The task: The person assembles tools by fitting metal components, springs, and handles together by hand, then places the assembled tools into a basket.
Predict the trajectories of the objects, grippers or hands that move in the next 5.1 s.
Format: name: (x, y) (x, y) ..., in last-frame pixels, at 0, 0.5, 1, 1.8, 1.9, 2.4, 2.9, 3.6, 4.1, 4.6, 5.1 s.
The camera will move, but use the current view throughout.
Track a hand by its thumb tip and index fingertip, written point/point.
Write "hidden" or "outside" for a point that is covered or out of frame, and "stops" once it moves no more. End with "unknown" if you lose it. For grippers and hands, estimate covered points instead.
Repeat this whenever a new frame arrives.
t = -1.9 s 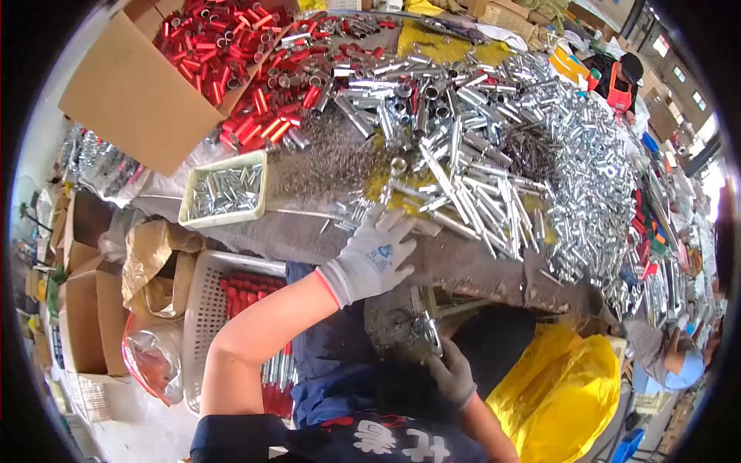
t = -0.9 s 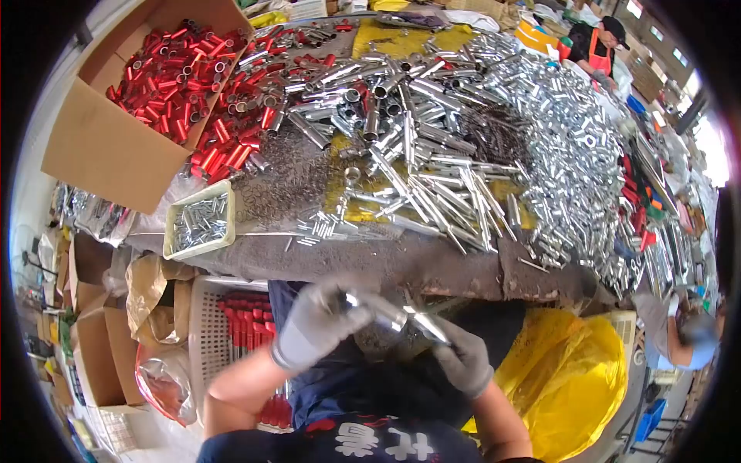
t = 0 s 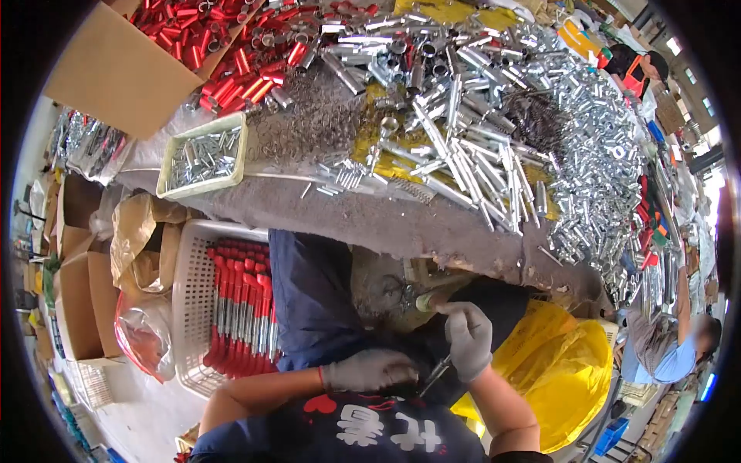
steel piston rod: (435, 375) (468, 322) (419, 336) hidden hidden hidden hidden hidden hidden hidden hidden
slotted steel tube: (403, 382) (400, 341) (401, 341) (304, 277) (306, 284) (305, 267) (380, 301) (377, 329) hidden hidden hidden
chrome outer tube: hidden hidden hidden hidden hidden hidden hidden (459, 155) (387, 333) (357, 340) (359, 348)
left hand: (411, 377)/(415, 368) (406, 357)/(407, 340) (414, 358)/(400, 342) (286, 264)/(319, 277) (282, 255)/(315, 271) (256, 240)/(274, 255) (372, 312)/(387, 312) (375, 343)/(381, 335) (379, 374)/(386, 348) (351, 310)/(363, 311) (352, 322)/(364, 324)
right hand: (452, 308)/(443, 307) (578, 281)/(542, 285) (474, 313)/(450, 326) (410, 46)/(424, 47) (421, 47)/(428, 43) (412, 305)/(411, 287) (385, 293)/(383, 272) (476, 139)/(439, 148) (386, 335)/(382, 324) (308, 194)/(304, 191) (340, 312)/(340, 310)

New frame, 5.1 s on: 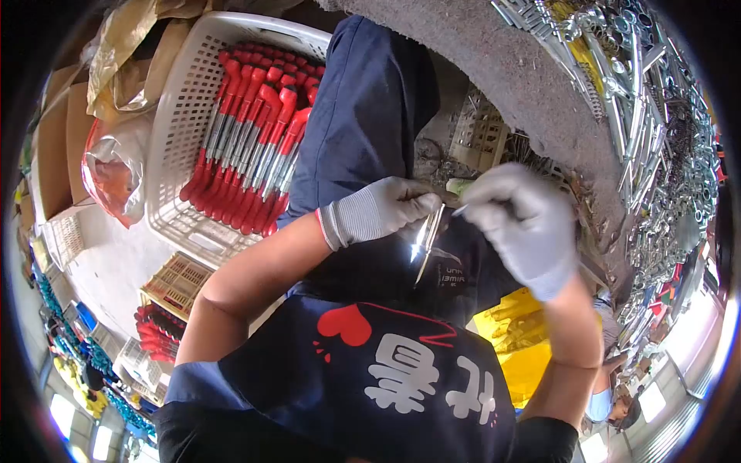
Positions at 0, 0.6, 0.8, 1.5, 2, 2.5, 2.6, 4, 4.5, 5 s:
chrome outer tube: (426, 241) (429, 239) (432, 217) (449, 221) (514, 242) (549, 241) (532, 190) hidden hidden (434, 262)
red metal sleeve: hidden hidden hidden outside (605, 247) (583, 253) (563, 183) (485, 236) (514, 270) (462, 274)
red pistol-grip handle: hidden hidden hidden hidden hidden hidden hidden hidden (540, 365) (551, 331)
left hand: (438, 205)/(440, 207) (445, 237)/(454, 190) (440, 220)/(450, 176) (437, 227)/(447, 233) (506, 255)/(493, 256) (548, 263)/(592, 222) (556, 217)/(553, 173) (476, 249)/(486, 241) (505, 285)/(517, 272) (443, 280)/(447, 255)
right hand: (476, 204)/(474, 199) (444, 242)/(451, 227) unknown

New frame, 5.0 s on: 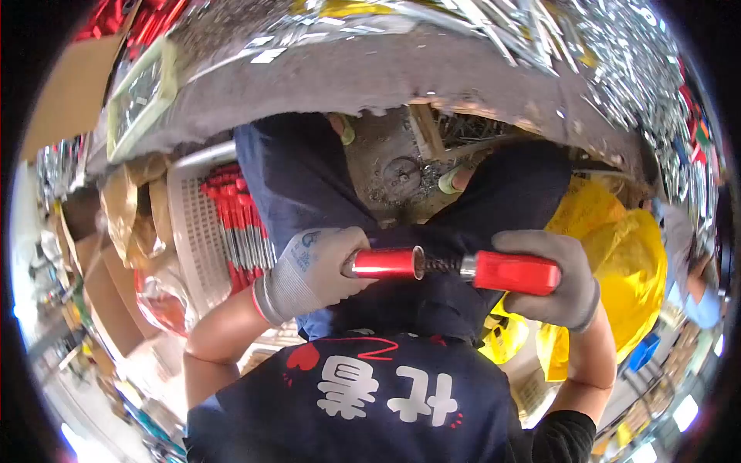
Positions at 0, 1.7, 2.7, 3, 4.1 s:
chrome outer tube: (347, 265) (263, 200) (322, 187) outside (534, 137)
red metal sleeve: (387, 263) (377, 225) (406, 213) (504, 91) hidden
red pistol-grip handle: (515, 273) (463, 283) (472, 234) (584, 171) (373, 128)
left hand: (369, 277)/(358, 254) (330, 211)/(332, 192) (376, 197)/(379, 174) (179, 29)/outside (513, 166)/(537, 104)
right hand: (505, 310)/(507, 242) (440, 271)/(420, 253) (453, 260)/(459, 207) (586, 167)/(576, 99) (610, 66)/(600, 56)

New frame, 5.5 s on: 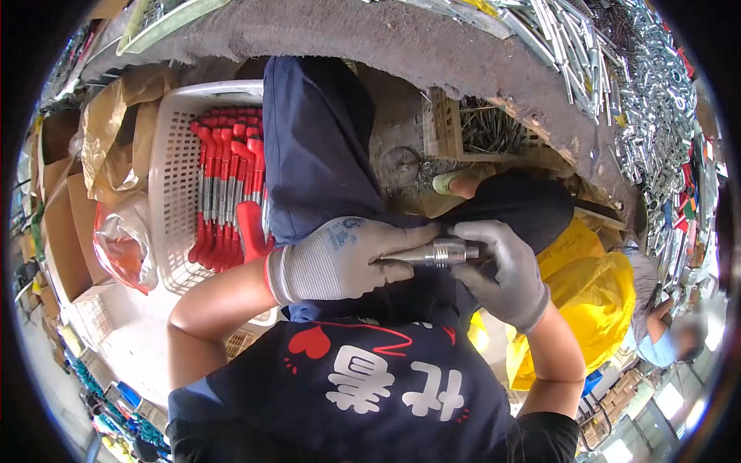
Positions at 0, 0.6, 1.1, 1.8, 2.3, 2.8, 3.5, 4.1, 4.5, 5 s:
chrome outer tube: (399, 256) (394, 264) (393, 259) (395, 265) (423, 195) (418, 156) (431, 174) (348, 185) (277, 199) (187, 223)
red metal sleeve: hidden hidden hidden hidden hidden (460, 198) (440, 189) (350, 172) (272, 162) (179, 158)
red pistol-grip handle: (251, 229) (263, 228) (256, 224) (258, 224) (258, 224) (489, 254) (458, 207) (347, 172) (252, 149) (154, 135)
ribbed steel nozzle cap: (453, 252) (438, 264) (442, 260) (442, 269) (478, 185) (386, 129) hidden hidden hidden (191, 248)
left hand: (404, 276)/(432, 228) (399, 284)/(424, 250) (396, 278)/(419, 243) (397, 284)/(422, 249) (423, 217)/(433, 158) (384, 101)/(394, 106) (426, 158)/(434, 167) (468, 174)/(463, 162) (460, 171)/(455, 160) (170, 152)/(176, 151)
right hand: (458, 264)/(470, 219) (449, 282)/(448, 260) (448, 272)/(454, 237) (440, 287)/(441, 252) (466, 252)/(462, 202) (487, 238)/(472, 224) (446, 204)/(455, 191) (427, 205)/(431, 193) (431, 199)/(430, 184) (464, 53)/(464, 21)

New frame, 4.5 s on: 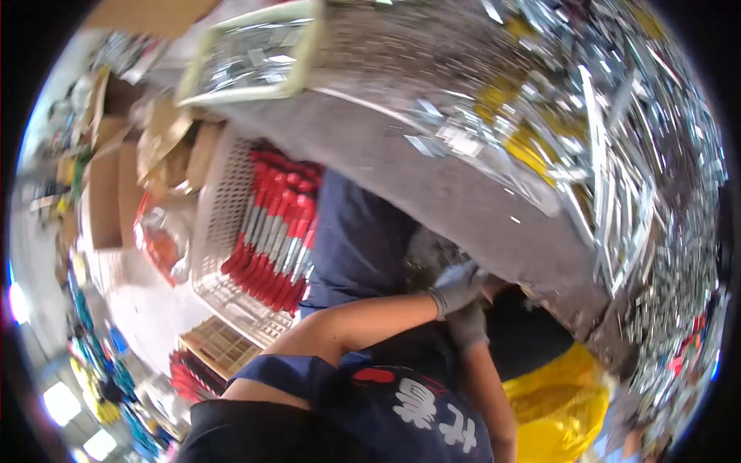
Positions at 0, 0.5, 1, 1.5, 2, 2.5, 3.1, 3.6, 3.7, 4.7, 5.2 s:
chrome outer tube: (312, 280) (231, 275) hidden hidden hidden hidden hidden hidden hidden hidden hidden
red metal sleeve: (316, 249) (233, 217) hidden hidden hidden hidden hidden hidden hidden hidden hidden
red pistol-grip handle: (300, 235) (212, 184) hidden hidden hidden hidden hidden hidden hidden hidden hidden
steel piston rod: hidden hidden hidden (598, 135) (611, 170) (617, 306) (487, 353) hidden hidden hidden hidden
slotted steel tube: hidden hidden hidden hidden hidden (601, 52) (430, 322) (453, 315) (425, 287) (531, 362) (512, 374)
coil spring: hidden hidden hidden hidden hidden hidden hidden hidden hidden (547, 385) (538, 359)
left hand: (480, 290)/(480, 277) (225, 209)/(231, 206) (266, 187)/(264, 180) (277, 219)/(287, 216) (616, 100)/(580, 65) (601, 64)/(557, 33) (445, 334)/(449, 309) (468, 336)/(483, 303) (433, 282)/(464, 253) (529, 316)/(557, 305) (528, 381)/(521, 366)
right hand: (446, 308)/(450, 293) (493, 264)/(511, 225) (492, 245)/(503, 214) (587, 196)/(621, 172) (616, 237)/(628, 201) (613, 351)/(614, 326) (512, 386)/(517, 370) (469, 328)/(495, 306) (538, 151)/(548, 112) (547, 389)/(552, 358) (654, 355)/(664, 348)

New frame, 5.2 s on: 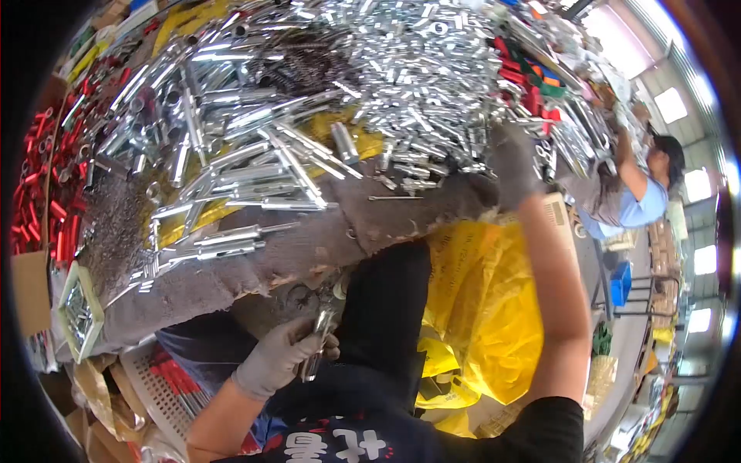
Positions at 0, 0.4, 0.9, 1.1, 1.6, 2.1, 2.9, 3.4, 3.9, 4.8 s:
slotted steel tube: (316, 344) (302, 366) (278, 378) (270, 370) (264, 369) hidden hidden hidden hidden hidden
coil spring: (326, 313) (300, 346) (270, 360) (265, 358) (258, 352) hidden hidden hidden hidden hidden
steel piston rod: (222, 251) (222, 251) (196, 293) (205, 276) stops
chrome outer tube: hidden hidden hidden hidden (132, 120) (283, 368) (271, 391) (287, 403) (260, 390) (256, 386)
left hand: (324, 338)/(334, 328) (303, 371)/(313, 360) (277, 384)/(290, 372) (270, 382)/(283, 370) (265, 379)/(272, 363) (297, 405)/(297, 386) (253, 375)/(264, 362) (265, 380)/(275, 368) (257, 392)/(249, 357) (250, 391)/(264, 385)
right hand: (473, 155)/(473, 138) (540, 127)/(531, 111) (208, 299)/(199, 289) (176, 222)/(167, 213) (123, 137)/(143, 121) (270, 379)/(263, 349) (131, 292)/(129, 284) (265, 400)/(268, 393) (153, 360)/(147, 347) (61, 282)/(59, 271)

